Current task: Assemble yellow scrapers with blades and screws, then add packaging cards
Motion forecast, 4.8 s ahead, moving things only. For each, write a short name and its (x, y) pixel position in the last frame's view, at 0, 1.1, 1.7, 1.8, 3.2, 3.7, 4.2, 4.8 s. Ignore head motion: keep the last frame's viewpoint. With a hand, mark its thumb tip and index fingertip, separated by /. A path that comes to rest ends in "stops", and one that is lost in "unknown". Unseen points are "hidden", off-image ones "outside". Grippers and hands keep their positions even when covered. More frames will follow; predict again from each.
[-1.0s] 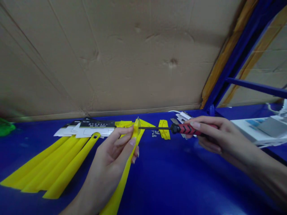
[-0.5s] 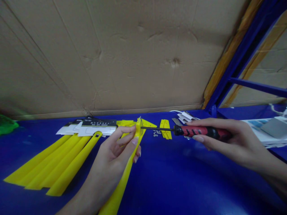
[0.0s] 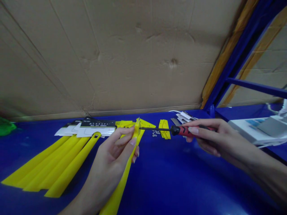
yellow scraper with fitted blade: (128, 164) (127, 159) (145, 140) (150, 138) (158, 142) (152, 142) (146, 110) (155, 113)
red and black screwdriver: (185, 131) (184, 131) (206, 118) (206, 121) (194, 145) stops
black and white packaging card: hidden hidden hidden hidden (191, 119) (191, 119) (193, 120) (182, 127)
left hand: (141, 139)/(135, 134) (143, 132)/(136, 124) (168, 116)/(155, 109) (173, 117)/(162, 110) (180, 128)/(175, 125) (171, 124)/(166, 118) (142, 99)/(144, 95) (151, 101)/(148, 95)
right hand: (185, 129)/(180, 130) (185, 123)/(187, 133) (204, 116)/(191, 111) (200, 122)/(191, 116) (197, 121)/(192, 115) (203, 119)/(196, 119) (193, 120)/(188, 116) (180, 128)/(174, 117)

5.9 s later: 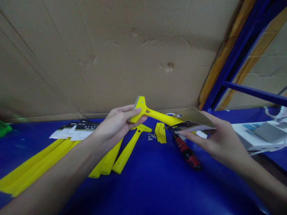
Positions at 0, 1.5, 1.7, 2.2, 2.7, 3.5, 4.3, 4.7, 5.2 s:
yellow scraper with fitted blade: (161, 118) (179, 152) (183, 149) (188, 151) (173, 161) (126, 130) (88, 156) (85, 167) (94, 165)
black and white packaging card: (191, 122) (165, 129) (166, 128) (160, 121) (157, 128) (137, 106) (94, 131) (99, 134) (99, 129)
left hand: (141, 111)/(146, 106) (159, 119)/(162, 124) (162, 122)/(163, 123) (155, 118)/(150, 111) (151, 123)/(147, 108) (122, 141)/(121, 127) (75, 157)/(80, 142) (85, 141)/(89, 137) (95, 137)/(100, 137)
right hand: (179, 131)/(180, 118) (164, 131)/(164, 124) (165, 129)/(165, 125) (163, 132)/(163, 130) (156, 130)/(161, 137) (138, 110)/(140, 111) (95, 130)/(100, 129) (102, 132)/(100, 133) (120, 128)/(118, 131)

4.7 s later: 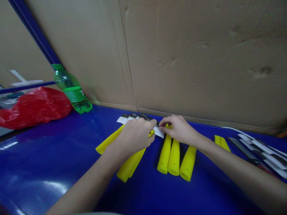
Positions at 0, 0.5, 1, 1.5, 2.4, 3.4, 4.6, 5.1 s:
yellow scraper with fitted blade: (138, 153) (144, 154) (137, 158) (136, 142) stops
black and white packaging card: (157, 128) (156, 124) (154, 123) (151, 123) stops
yellow scraper handle: (191, 155) (191, 155) (191, 155) (190, 154) (253, 165) (230, 172) (233, 183) (234, 182)
left hand: (152, 132)/(152, 129) (157, 131)/(158, 131) (158, 131)/(157, 129) (173, 138)/(172, 138) (192, 144)/(185, 137) (249, 147)/(228, 147) (261, 165)/(233, 157) (264, 170)/(241, 165)
right hand: (161, 127)/(159, 128) (183, 129)/(179, 131) (201, 142)/(192, 141) (188, 143)/(190, 151) (247, 150)/(236, 133) (276, 149)/(269, 147) (269, 156)/(255, 151) (280, 160)/(270, 146)

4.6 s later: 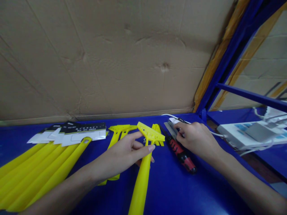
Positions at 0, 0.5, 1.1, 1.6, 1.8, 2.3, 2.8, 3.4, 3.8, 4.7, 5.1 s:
yellow scraper handle: (144, 168) (137, 170) (137, 174) (125, 170) (131, 152) (128, 148) (124, 147) (122, 146) (122, 145) (123, 146) (123, 147)
silver scraper blade: (173, 130) (157, 130) (158, 131) (162, 144) (161, 148) (157, 144) (151, 146) (148, 145) (147, 142) (149, 142) (149, 144)
yellow clamp plate: hidden hidden hidden hidden hidden hidden hidden (158, 137) (159, 135) (159, 124) (162, 123)
left hand: (159, 145)/(154, 143) (154, 151)/(150, 150) (155, 158)/(149, 155) (151, 145)/(154, 152) (151, 152)/(149, 152) (146, 151)/(147, 145) (139, 151)/(143, 141) (136, 149)/(137, 139) (133, 147)/(133, 141) (135, 148)/(136, 140) (136, 150)/(136, 140)
right hand: (181, 132)/(176, 130) (164, 138)/(167, 128) (166, 138)/(165, 140) (155, 146)/(160, 141) (153, 147)/(158, 131) (148, 149)/(155, 136) (143, 149)/(144, 140) (146, 128)/(149, 132) (161, 137)/(163, 134) (161, 126)/(158, 123) (157, 122)/(164, 124)

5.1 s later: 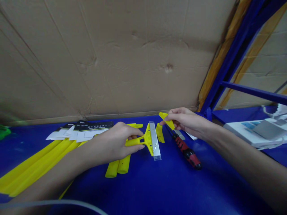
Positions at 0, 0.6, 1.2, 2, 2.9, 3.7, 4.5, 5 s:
silver scraper blade: (155, 141) (155, 143) (158, 147) (157, 140) (151, 135) (153, 138) stops
yellow clamp plate: (167, 121) (159, 131) (154, 137) (154, 138) (156, 134) (158, 135) (164, 133) (164, 132)
left hand: (143, 145)/(143, 137) (143, 145)/(143, 139) (144, 143)/(144, 137) (145, 144)/(145, 140) (140, 140)/(140, 132) (142, 141)/(143, 136) stops
right hand: (163, 120)/(169, 121) (153, 132)/(156, 119) (145, 144)/(151, 137) (143, 138)/(157, 135) (147, 131)/(156, 127) (154, 127)/(154, 128) (145, 137)/(156, 126) (150, 125)/(155, 126)

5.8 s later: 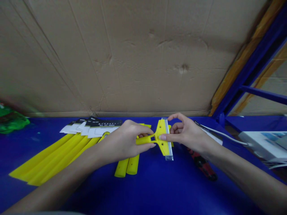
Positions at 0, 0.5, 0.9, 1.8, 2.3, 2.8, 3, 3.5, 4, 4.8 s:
yellow scraper handle: (140, 141) (140, 141) (139, 141) (140, 142) (141, 142) (141, 143) (142, 140) (135, 136) (131, 137) (140, 147)
silver scraper blade: (169, 140) (168, 141) (166, 139) (167, 139) (168, 138) (168, 139) (168, 138) (160, 133) (153, 137) (170, 154)
yellow clamp plate: (163, 137) (162, 138) (161, 137) (162, 138) (163, 137) (163, 138) (163, 137) (155, 132) (148, 136) (163, 150)
left hand: (155, 144)/(154, 138) (152, 142)/(160, 134) (150, 143)/(158, 134) (151, 143)/(157, 137) (153, 141)/(157, 138) (153, 144)/(159, 140) (153, 143)/(159, 141) (147, 138)/(154, 135) (140, 139)/(147, 137) (153, 151)/(161, 148)
right hand: (157, 140)/(166, 123) (157, 139)/(164, 137) (160, 137)/(161, 137) (164, 141)/(166, 133) (166, 139)/(166, 133) (160, 142)/(166, 138) (158, 140)/(167, 137) (162, 129)/(163, 129) (168, 139)/(165, 141) (166, 132)/(174, 141)

